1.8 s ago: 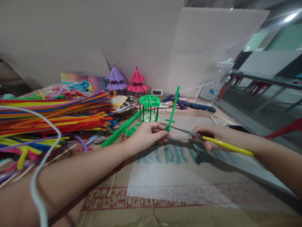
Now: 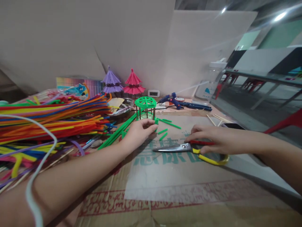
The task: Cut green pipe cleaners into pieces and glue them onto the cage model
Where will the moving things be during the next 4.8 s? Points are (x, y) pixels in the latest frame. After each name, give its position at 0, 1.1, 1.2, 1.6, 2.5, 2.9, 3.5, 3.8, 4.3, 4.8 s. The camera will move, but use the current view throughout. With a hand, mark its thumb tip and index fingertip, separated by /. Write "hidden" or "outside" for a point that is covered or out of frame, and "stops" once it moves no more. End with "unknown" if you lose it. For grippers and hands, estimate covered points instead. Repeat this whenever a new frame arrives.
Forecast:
long green pipe cleaner: (170, 124) (176, 112) (175, 115) (172, 116) (185, 108) (184, 109) (179, 112) (171, 116) (178, 111) (170, 115)
short green pipe cleaner piece: (156, 121) (156, 120) (155, 120) (157, 121) (161, 123) (155, 118) (154, 118) (154, 118) (160, 123) (163, 127)
left hand: (161, 127)/(157, 128) (158, 132)/(156, 129) (157, 131)/(155, 129) (161, 130)/(159, 129) (159, 126)/(159, 128) (157, 121)/(155, 122) (155, 120)/(156, 123) (154, 120)/(153, 123) (162, 127)/(160, 128) (165, 133)/(162, 133)
right hand: (199, 151)/(187, 144) (171, 123)/(171, 123) (169, 125)/(169, 125) (167, 126)/(168, 126) (175, 117)/(178, 118) (175, 118)/(177, 120) (173, 121)/(173, 123) (168, 129)/(165, 130) (171, 122)/(172, 124) (165, 130)/(167, 132)

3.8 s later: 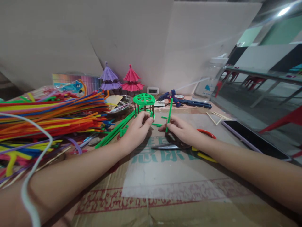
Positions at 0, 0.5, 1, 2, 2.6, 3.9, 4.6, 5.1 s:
long green pipe cleaner: (170, 113) (177, 108) (168, 112) (166, 114) (159, 113) (160, 113) (164, 115) (164, 115)
short green pipe cleaner piece: (152, 115) (158, 120) (161, 125) (163, 129) (159, 122) (160, 124) (162, 127) (161, 127)
left hand: (152, 118)/(152, 121) (160, 124)/(159, 126) (163, 130)/(160, 130) (165, 133)/(164, 136) (163, 128)/(160, 130) (164, 130)/(160, 132) (165, 133)/(162, 135) (165, 132)/(162, 135)
right hand: (166, 127)/(163, 127) (169, 120)/(171, 121) (163, 127)/(165, 130) (162, 125)/(166, 126) (160, 133)/(165, 126) (165, 124)/(164, 123) (162, 128)/(166, 129) (161, 128)/(166, 128)

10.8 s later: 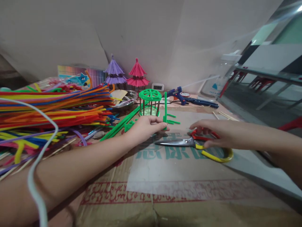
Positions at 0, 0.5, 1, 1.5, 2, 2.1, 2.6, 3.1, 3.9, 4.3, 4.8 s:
scissors with red and yellow handles: (195, 144) (206, 134) (217, 123) (207, 131) (206, 133) (206, 132) (206, 133) (206, 132) (206, 131) (202, 142) (193, 146)
long green pipe cleaner: (166, 108) (164, 108) (168, 109) (172, 112) (173, 112) (173, 112) (174, 112) (173, 113) (162, 115) stops
short green pipe cleaner piece: (164, 119) (163, 118) (166, 121) (167, 125) (168, 126) (168, 126) (169, 126) (168, 126) (168, 125) (157, 110) (158, 112)
left hand: (168, 125)/(166, 128) (167, 123)/(166, 127) (169, 127)/(166, 130) (170, 131)/(169, 135) (171, 131)/(169, 134) (171, 131)/(169, 135) (171, 131)/(169, 134) (171, 131)/(170, 135) (171, 130)/(168, 134) (162, 115)/(159, 118) (163, 117)/(159, 120)

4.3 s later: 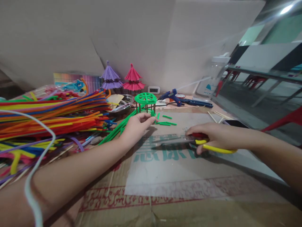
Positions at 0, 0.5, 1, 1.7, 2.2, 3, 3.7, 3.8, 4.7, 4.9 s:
scissors with red and yellow handles: (197, 143) (189, 146) stops
long green pipe cleaner: (158, 117) (158, 117) (164, 115) (173, 112) (182, 109) (183, 108) (184, 108) (184, 108) (182, 111) (181, 111)
short green pipe cleaner piece: (152, 113) (154, 115) (155, 116) (159, 120) (155, 116) (158, 118) (158, 119) stops
left hand: (158, 118)/(155, 121) (159, 120)/(156, 123) (160, 120)/(156, 123) (163, 124)/(161, 128) (158, 119)/(155, 123) (160, 122)/(157, 127) (161, 123)/(157, 127) (161, 123)/(157, 128) (163, 124)/(161, 127) (163, 124)/(161, 127)
right hand: (197, 151)/(189, 141) (186, 136)/(181, 137) (159, 118)/(159, 119) (161, 118)/(163, 121) (171, 108)/(174, 111) (174, 106)/(175, 110) (174, 106)/(176, 109) (173, 106)/(175, 110) (169, 112)/(172, 116) (170, 111)/(173, 115)

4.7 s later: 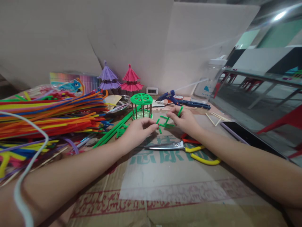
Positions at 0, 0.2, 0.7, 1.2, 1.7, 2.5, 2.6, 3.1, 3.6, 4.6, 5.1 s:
long green pipe cleaner: (179, 113) (179, 113) (180, 113) (177, 115) (179, 112) (179, 110) (176, 115) (177, 114) (171, 121) (166, 120) (163, 120)
left hand: (160, 125)/(158, 129) (160, 125)/(158, 128) (160, 126)/(158, 128) (160, 125)/(158, 128) (157, 125)/(159, 115) (158, 124)/(156, 127) (158, 123)/(155, 127) (158, 124)/(155, 127) (158, 124)/(156, 127) (160, 128)/(160, 131) (161, 130)/(159, 129)
right hand: (166, 113)/(170, 117) (167, 113)/(170, 116) (167, 112)/(170, 116) (162, 115)/(166, 120) (166, 111)/(169, 116) (169, 117)/(171, 118) (169, 123)/(171, 121) (174, 122)/(175, 120) (167, 125)/(167, 129) (158, 126)/(158, 122) (159, 127)/(160, 123)

